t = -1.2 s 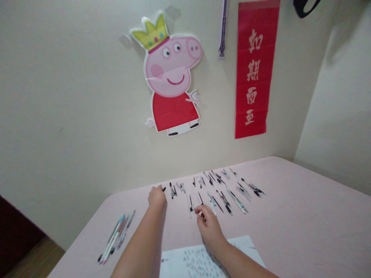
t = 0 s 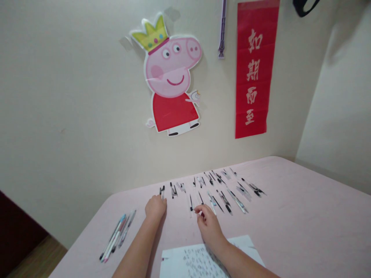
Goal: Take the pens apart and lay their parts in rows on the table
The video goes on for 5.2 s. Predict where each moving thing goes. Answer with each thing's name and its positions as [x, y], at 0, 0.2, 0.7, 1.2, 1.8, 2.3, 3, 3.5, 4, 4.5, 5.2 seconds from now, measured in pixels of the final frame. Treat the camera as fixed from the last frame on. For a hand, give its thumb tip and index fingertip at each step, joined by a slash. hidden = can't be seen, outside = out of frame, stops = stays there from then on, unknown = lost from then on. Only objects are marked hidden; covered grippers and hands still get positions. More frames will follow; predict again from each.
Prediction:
clear gel pen: [128, 227] [128, 227] [128, 227] [128, 227] [130, 225] [136, 220] [185, 229] [184, 233] [183, 233] [183, 235] [182, 232]
left hand: [165, 199]/[160, 201] [167, 205]/[163, 209] [149, 226]/[150, 230] [128, 229]/[124, 226] [129, 229]/[126, 227] [134, 225]/[133, 226] [180, 234]/[180, 242] [182, 239]/[180, 242] [180, 235]/[180, 242] [182, 239]/[179, 239] [179, 236]/[178, 241]
right hand: [200, 217]/[194, 213] [200, 217]/[194, 213] [192, 231]/[185, 230] [189, 236]/[184, 239] [190, 235]/[183, 240] [190, 236]/[184, 239] [188, 221]/[187, 219] [189, 218]/[187, 222] [190, 217]/[187, 224] [190, 218]/[186, 218] [190, 217]/[186, 218]

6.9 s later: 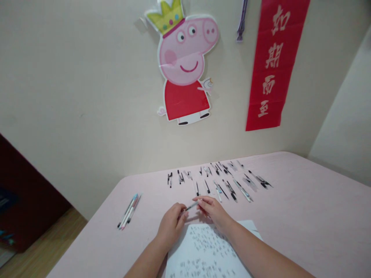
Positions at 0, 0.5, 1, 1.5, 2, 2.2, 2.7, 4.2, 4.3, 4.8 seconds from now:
clear gel pen: [191, 206] [190, 205] [189, 206] [190, 207] [193, 203] [194, 202] [200, 198] [189, 214] stops
black ink refill: hidden hidden hidden hidden [186, 206] [187, 205] [186, 204] [183, 201] [184, 200] [176, 196]
left hand: [186, 213]/[187, 212] [184, 212]/[188, 211] [185, 214]/[187, 206] [185, 214]/[188, 213] [181, 211]/[185, 209] [182, 211]/[185, 210] [181, 210]/[182, 209] [176, 210]/[184, 203] [176, 210]/[184, 203] [173, 205]/[176, 200]
right hand: [196, 200]/[192, 200] [196, 200]/[193, 200] [196, 200]/[193, 200] [195, 200]/[200, 211] [197, 202]/[198, 202] [198, 200]/[198, 200] [202, 198]/[201, 197] [197, 215]/[189, 194] [198, 213]/[191, 193] [197, 217]/[187, 204]

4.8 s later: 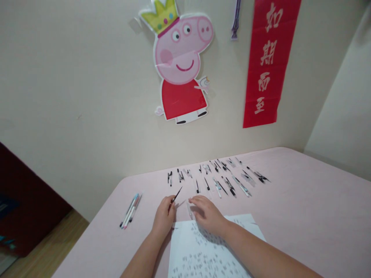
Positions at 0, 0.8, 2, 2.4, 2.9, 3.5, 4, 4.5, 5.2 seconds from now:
black ink refill: [177, 195] [183, 197] [197, 203] stops
clear pen cap with black tip: hidden hidden [177, 211] [176, 212] [184, 210] stops
left hand: [174, 203]/[177, 198] [180, 206]/[184, 200] [180, 211]/[182, 212] [176, 212]/[180, 209] [174, 210]/[178, 207] [179, 209]/[182, 208] [177, 209]/[180, 211] stops
right hand: [197, 214]/[187, 201] [196, 218]/[184, 199] [199, 210]/[193, 207] stops

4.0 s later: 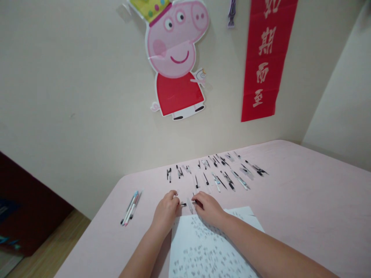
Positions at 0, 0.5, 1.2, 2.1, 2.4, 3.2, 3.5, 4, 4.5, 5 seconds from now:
clear gel pen: [190, 206] [190, 206] [190, 206] [190, 206] [190, 206] [185, 206] [185, 205] [185, 206] [184, 202] [184, 191]
black ink refill: [195, 198] [195, 199] [194, 199] [193, 200] [195, 201] [188, 203] [189, 203] [188, 202] [186, 200] [186, 192]
left hand: [176, 205]/[180, 206] [177, 204]/[180, 206] [178, 204]/[182, 207] [175, 201]/[176, 200] [172, 206]/[174, 201] [179, 212]/[179, 204] [179, 215]/[183, 201] [180, 215]/[183, 201] [180, 211]/[183, 205] [181, 197]/[184, 193]
right hand: [197, 204]/[192, 202] [197, 205]/[192, 202] [197, 204]/[190, 202] [197, 204]/[191, 201] [198, 207]/[195, 204] [189, 227]/[186, 214] [189, 228]/[185, 217] [189, 222]/[187, 218] [188, 217]/[183, 210] [186, 199]/[183, 196]

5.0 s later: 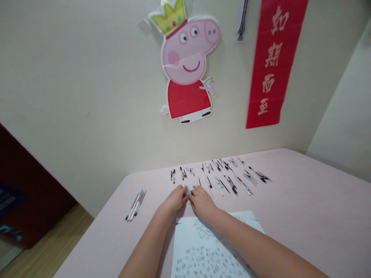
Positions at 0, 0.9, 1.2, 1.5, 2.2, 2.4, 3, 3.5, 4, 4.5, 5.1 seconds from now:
translucent pink pen with black end: [140, 203] [140, 203] [140, 203] [140, 203] [144, 193] [145, 194] [175, 191] [193, 200] [192, 204] [189, 207] [187, 205]
left hand: [186, 197]/[188, 194] [184, 196]/[185, 186] [178, 199]/[179, 200] [175, 200]/[175, 204] [144, 198]/[141, 197] [145, 198]/[142, 197] [176, 192]/[176, 194] [191, 202]/[194, 203] [195, 206]/[197, 207] [197, 205]/[196, 212] [192, 205]/[193, 208]
right hand: [190, 199]/[187, 196] [190, 199]/[187, 194] [193, 219]/[191, 218] [197, 220]/[193, 220] [198, 216]/[192, 217] [198, 216]/[192, 216] [197, 211]/[191, 210] [201, 196]/[200, 194] [200, 201]/[198, 203] [199, 204]/[198, 205] [202, 199]/[201, 200]

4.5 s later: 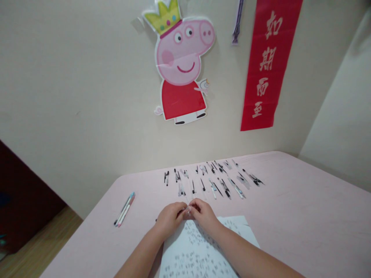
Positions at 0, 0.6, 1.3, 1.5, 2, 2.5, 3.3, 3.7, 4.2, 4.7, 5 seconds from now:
translucent pink pen with black end: [180, 212] [179, 209] [173, 202] [169, 205] [177, 202] [173, 198] [173, 198] [173, 198] [173, 198] [172, 200] [174, 196]
left hand: [187, 210]/[186, 217] [183, 210]/[184, 213] [179, 198]/[177, 206] [169, 191]/[172, 198] [177, 195]/[176, 196] [178, 196]/[176, 196] [178, 196]/[176, 197] [178, 196]/[176, 197] [178, 196]/[176, 197] [178, 196]/[174, 199] [183, 203]/[182, 195]

